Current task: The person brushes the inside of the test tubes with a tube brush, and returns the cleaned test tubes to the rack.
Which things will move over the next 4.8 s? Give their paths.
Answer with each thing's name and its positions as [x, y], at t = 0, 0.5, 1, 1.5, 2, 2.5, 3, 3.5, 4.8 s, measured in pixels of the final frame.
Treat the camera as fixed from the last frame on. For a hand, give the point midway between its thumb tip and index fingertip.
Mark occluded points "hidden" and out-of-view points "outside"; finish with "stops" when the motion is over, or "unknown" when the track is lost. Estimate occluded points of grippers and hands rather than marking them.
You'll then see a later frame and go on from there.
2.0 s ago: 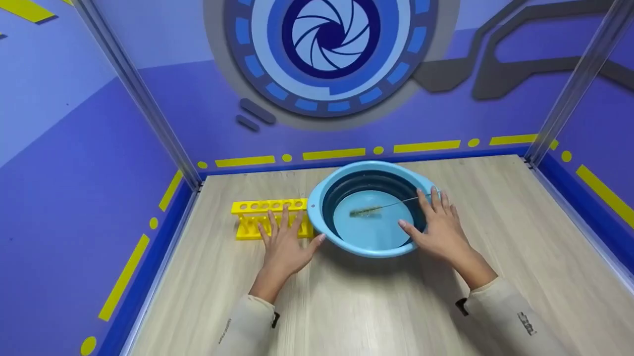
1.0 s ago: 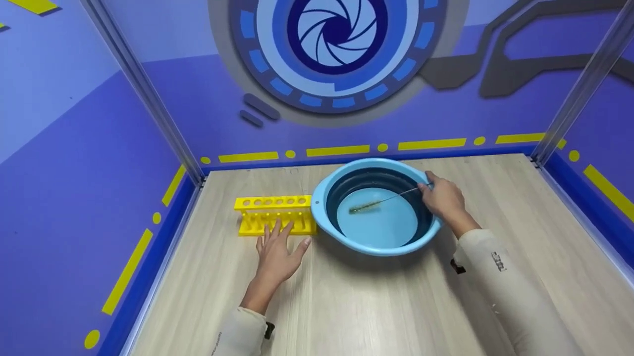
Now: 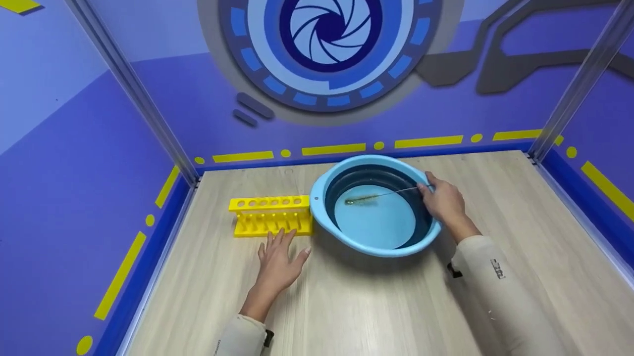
light blue collapsible basin: [375, 206] [374, 205] [372, 207] [370, 211] [368, 221] [367, 230] [365, 240] [363, 249] [366, 249]
wire tube brush: [385, 194] [385, 194] [384, 194] [384, 199] [381, 208] [380, 214] [376, 222] [376, 229] [387, 229]
right hand: [426, 181] [425, 181] [424, 180] [424, 185] [422, 193] [421, 198] [417, 206] [416, 212] [437, 223]

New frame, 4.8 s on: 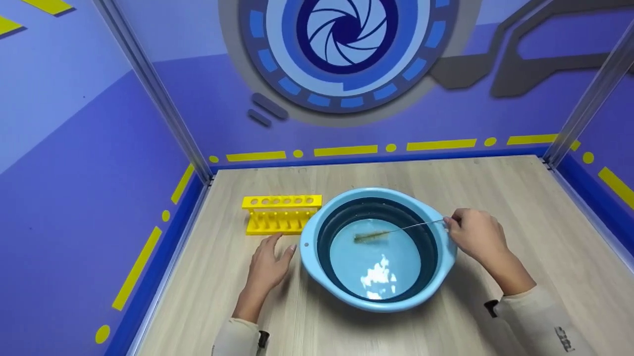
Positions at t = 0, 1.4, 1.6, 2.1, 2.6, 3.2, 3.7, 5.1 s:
wire tube brush: [399, 229] [392, 229] [392, 230] [390, 229] [387, 229] [385, 229] [386, 229] [392, 224]
left hand: [291, 242] [300, 212] [292, 197] [276, 189] [280, 196] stops
right hand: [450, 225] [437, 227] [437, 228] [435, 228] [432, 227] [432, 228] [431, 229] [436, 220]

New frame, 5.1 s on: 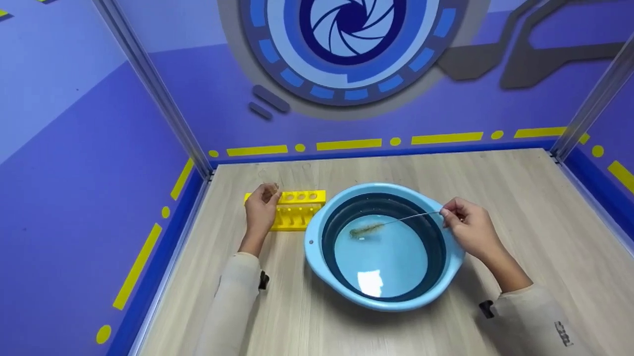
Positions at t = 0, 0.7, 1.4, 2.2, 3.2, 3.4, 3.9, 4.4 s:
wire tube brush: [398, 221] [401, 220] [417, 215] [419, 200] [411, 205] [409, 208] [402, 216] [394, 214]
clear glass test tube: [274, 190] [268, 177] [282, 186] [318, 213] stops
left hand: [283, 195] [280, 181] [291, 187] [322, 214] [327, 216] [326, 217] [326, 220] [331, 219]
right hand: [444, 216] [449, 215] [468, 214] [485, 209] [475, 214] [473, 216] [463, 221] [455, 221]

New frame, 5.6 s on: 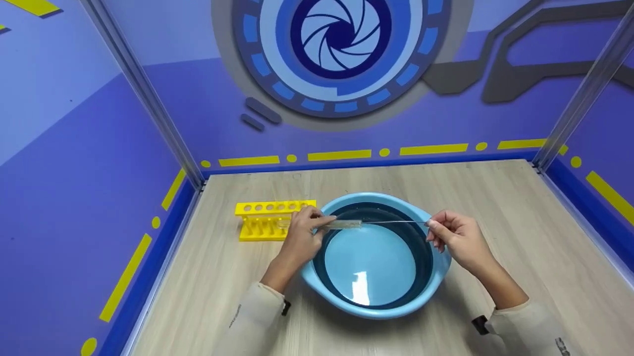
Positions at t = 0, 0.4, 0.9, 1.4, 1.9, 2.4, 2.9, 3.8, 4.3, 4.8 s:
wire tube brush: [374, 222] [363, 225] [352, 228] stops
clear glass test tube: [322, 224] [332, 226] [338, 226] [334, 230] [333, 228] stops
left hand: [336, 224] [348, 227] [354, 228] [348, 232] [348, 231] [345, 230] stops
right hand: [431, 228] [417, 234] [402, 240] [397, 243] [399, 239] [396, 242] [400, 238] [399, 240] [397, 232] [399, 239]

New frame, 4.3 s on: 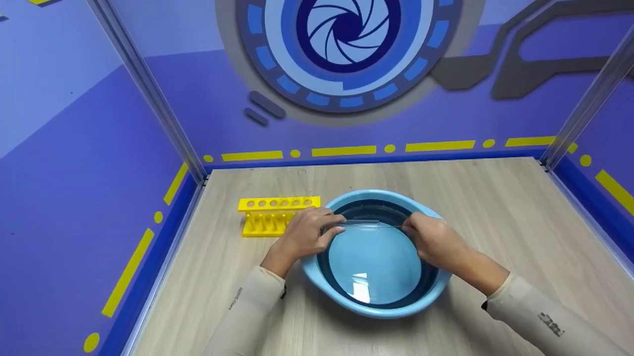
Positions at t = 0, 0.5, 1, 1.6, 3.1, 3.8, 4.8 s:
wire tube brush: [354, 222] [353, 225] [354, 232] [358, 232] [380, 231] [393, 231] [403, 228]
clear glass test tube: [338, 221] [336, 222] [336, 229] [336, 229] [312, 227] [306, 224] [305, 224]
left hand: [348, 227] [347, 227] [346, 233] [345, 233] [322, 232] [317, 227] [316, 227]
right hand: [404, 231] [405, 238] [407, 242] [413, 242] [443, 240] [458, 243] [467, 235]

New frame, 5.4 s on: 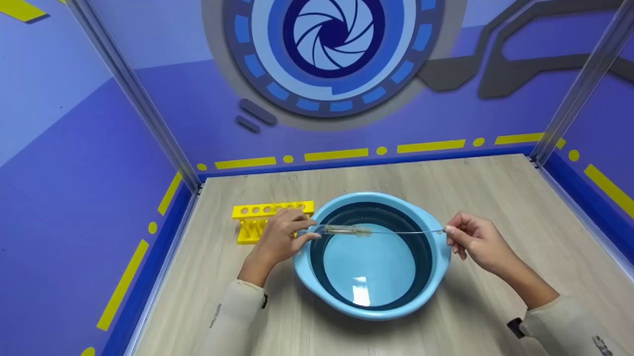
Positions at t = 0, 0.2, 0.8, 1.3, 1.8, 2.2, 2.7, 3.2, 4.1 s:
wire tube brush: [386, 232] [382, 231] [371, 234] [359, 237] [359, 241] [357, 241] [358, 234] stops
clear glass test tube: [313, 228] [318, 229] [333, 232] [342, 235] stops
left hand: [321, 232] [325, 232] [340, 234] [351, 238] stops
right hand: [449, 234] [444, 234] [427, 239] [410, 245] [410, 250] [414, 250] [412, 248] [412, 248] [405, 254]

